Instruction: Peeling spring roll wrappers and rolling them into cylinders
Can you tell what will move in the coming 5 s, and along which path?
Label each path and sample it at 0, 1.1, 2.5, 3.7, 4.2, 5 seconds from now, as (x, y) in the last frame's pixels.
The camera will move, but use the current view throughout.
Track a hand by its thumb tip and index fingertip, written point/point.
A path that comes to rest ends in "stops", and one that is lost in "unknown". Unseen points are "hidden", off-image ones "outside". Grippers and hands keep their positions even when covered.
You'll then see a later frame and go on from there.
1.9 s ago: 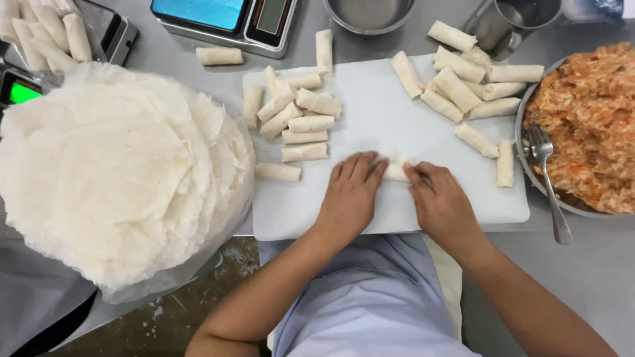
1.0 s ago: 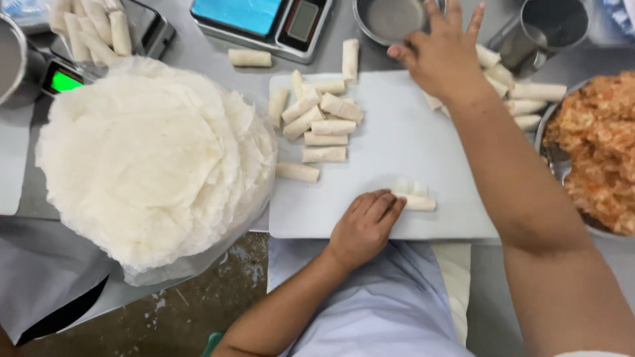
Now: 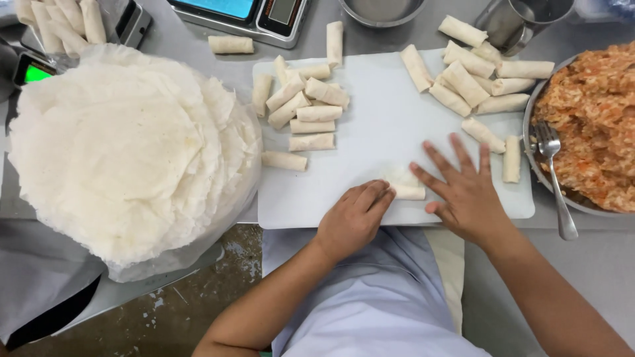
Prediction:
white spring roll: (403, 191) (396, 168) (485, 43) stops
metal fork: (554, 177) (554, 177) hidden (562, 170) (587, 172) (525, 169)
left hand: (389, 204)/(394, 192) (379, 180)/(373, 144) (404, 201)/(406, 182) (409, 235)/(416, 183) (403, 236)/(423, 201) (396, 176)/(391, 180)
right hand: (421, 217)/(410, 167) (383, 180)/(390, 161) outside/(515, 1) (547, 195)/(577, 201) (609, 220)/(589, 179) (546, 201)/(528, 215)

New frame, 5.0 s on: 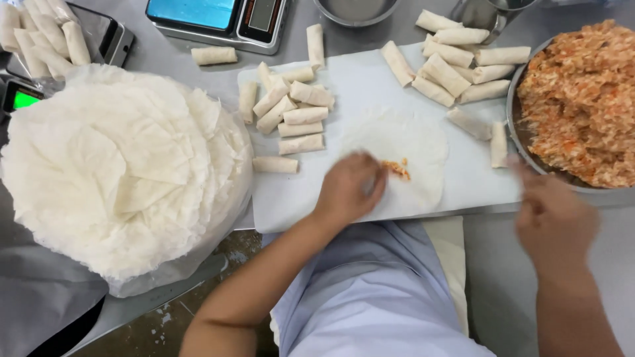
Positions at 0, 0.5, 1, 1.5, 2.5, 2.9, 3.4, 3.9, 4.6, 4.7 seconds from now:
spring roll wrapper: (393, 164) (395, 146) (392, 155) (379, 154) (379, 157) (381, 156) (384, 147) (384, 129) (387, 175) (360, 178)
metal fork: (506, 154) (546, 156) stops
left hand: (385, 171)/(381, 176) (389, 177)/(406, 158) (386, 185)/(403, 173) (369, 178)/(377, 155) (385, 202)/(377, 166) (371, 158)/(375, 150) (364, 157)/(373, 143) (359, 144)/(369, 119) (376, 181)/(377, 141) (346, 189)/(341, 157)
right hand: (535, 184)/(518, 200) (480, 133)/(481, 122) (418, 169)/(417, 163) (397, 163)/(401, 158) (386, 174)/(386, 169) (390, 161)/(394, 150) (397, 149)/(390, 149) (393, 142)/(396, 122) (375, 188)/(375, 166) (359, 188)/(351, 169)

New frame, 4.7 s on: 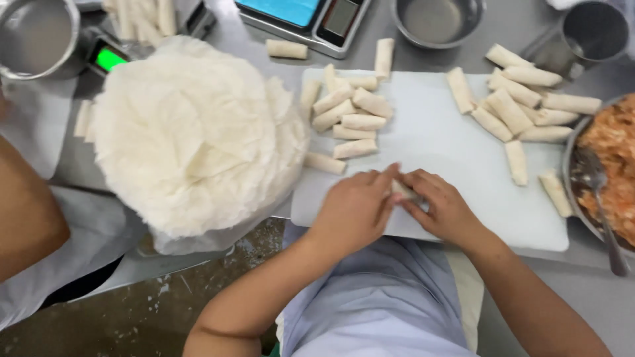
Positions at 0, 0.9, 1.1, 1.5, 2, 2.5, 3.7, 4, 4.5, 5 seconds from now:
spring roll wrapper: (406, 192) (377, 159) (372, 153) (359, 138) stops
spring roll wrapper: hidden (412, 128) (441, 145) (433, 161) (436, 172) (469, 167) (438, 189) (438, 188) (435, 180) (425, 179)
metal fork: (601, 210) (601, 210) (601, 210) (601, 210) (601, 210) (601, 210) (581, 231) (502, 215) (605, 210) (605, 210)
left hand: (395, 200)/(396, 169) (344, 132)/(342, 139) (375, 143)/(371, 144) (415, 232)/(429, 216) (403, 233)/(419, 190) (424, 190)/(451, 191) (433, 252)/(441, 225) (432, 216)/(440, 217) (437, 206)/(449, 205) (418, 208)/(424, 189)
right hand: (400, 202)/(397, 182) (449, 140)/(453, 121) (495, 133)/(504, 113) (486, 181)/(487, 180) (422, 209)/(418, 208) (516, 197)/(512, 192) (585, 260)/(577, 243) (551, 258)/(514, 221) (444, 211)/(449, 197) (429, 205)/(433, 197)

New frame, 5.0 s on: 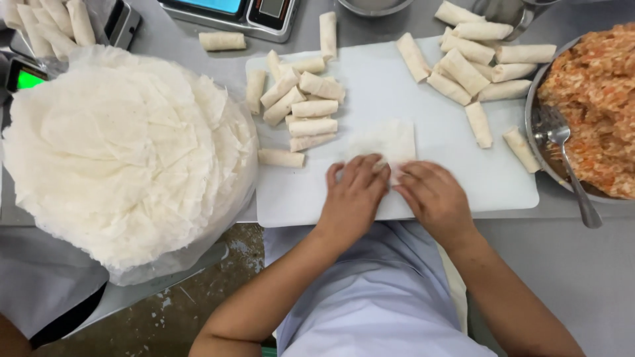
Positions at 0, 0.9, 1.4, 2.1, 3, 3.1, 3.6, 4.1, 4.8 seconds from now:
spring roll wrapper: (387, 159) (393, 156) (390, 163) (397, 152) (399, 158) (396, 159) (397, 172) (339, 142) (251, 96)
spring roll wrapper: hidden hidden hidden hidden hidden hidden hidden (109, 158) (329, 178)
left hand: (385, 190)/(388, 169) (397, 204)/(400, 167) (399, 205)/(399, 171) (378, 162)/(394, 145) (382, 156)/(388, 151) (378, 154)/(398, 153) (374, 165)/(377, 137) (139, 163)/(121, 153) (296, 193)/(270, 167)
right hand: (394, 185)/(397, 176) (339, 96)/(330, 62) (385, 185)/(369, 130) (401, 165)/(405, 143) (407, 161)/(405, 152) (412, 162)/(408, 153) (385, 184)/(396, 176) (220, 144)/(203, 108) (357, 134)/(362, 114)

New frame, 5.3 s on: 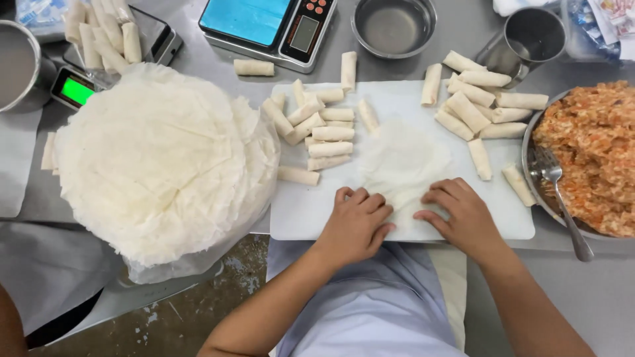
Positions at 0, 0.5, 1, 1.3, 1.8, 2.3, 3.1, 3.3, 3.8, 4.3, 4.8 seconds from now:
spring roll wrapper: (402, 174) (415, 190) (411, 190) (410, 189) (415, 187) (415, 187) (407, 191) (409, 189) (417, 166) (414, 175) (404, 171)
metal fork: (560, 200) (560, 200) (560, 200) (560, 200) (579, 195) (562, 206) (432, 198) (443, 186) (556, 198) stops
left hand: (392, 226)/(385, 215) (412, 213)/(403, 170) (412, 222)/(377, 166) (416, 226)/(376, 167) (421, 263)/(450, 226) (395, 228)/(414, 199) (382, 228)/(384, 224) (385, 227)/(383, 224) (386, 187)/(417, 172) (390, 209)/(421, 197) (391, 196)/(408, 178)
right hand: (414, 216)/(424, 200) (507, 48)/(514, 51) (399, 190)/(410, 143) (395, 171)/(404, 127) (598, 243)/(583, 199) (576, 240)/(558, 237) (462, 203)/(442, 192) (470, 196)/(449, 183) (471, 170)/(474, 151) (451, 195)/(469, 173) (409, 194)/(416, 194)

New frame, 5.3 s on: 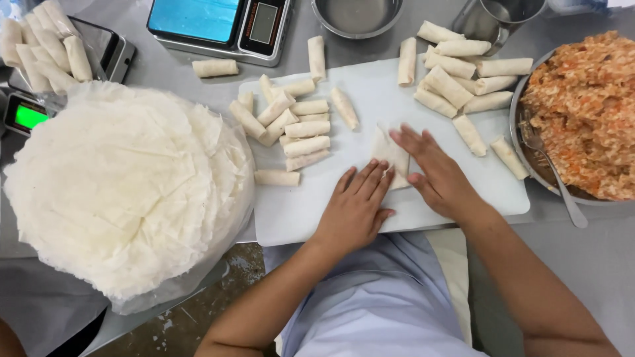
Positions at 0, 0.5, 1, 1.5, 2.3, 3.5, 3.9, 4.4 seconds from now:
spring roll wrapper: (390, 162) (391, 156) (391, 155) (394, 147) (398, 158) hidden (281, 126) hidden
spring roll wrapper: hidden hidden hidden hidden hidden (125, 142) (210, 69) (371, 164)
left hand: (395, 212)/(393, 170) (373, 161)/(382, 158) (375, 163)/(384, 159) (372, 152)/(384, 142) (390, 167)/(392, 131) (63, 182)/(60, 131) (211, 171)/(153, 101) (350, 209)/(290, 116)
right hand: (405, 182)/(392, 134) (395, 162)/(404, 149) (400, 162)/(398, 154) (403, 154)/(402, 144) (397, 173)/(404, 140) (188, 185)/(161, 121) outside/(247, 5) (387, 186)/(391, 155)

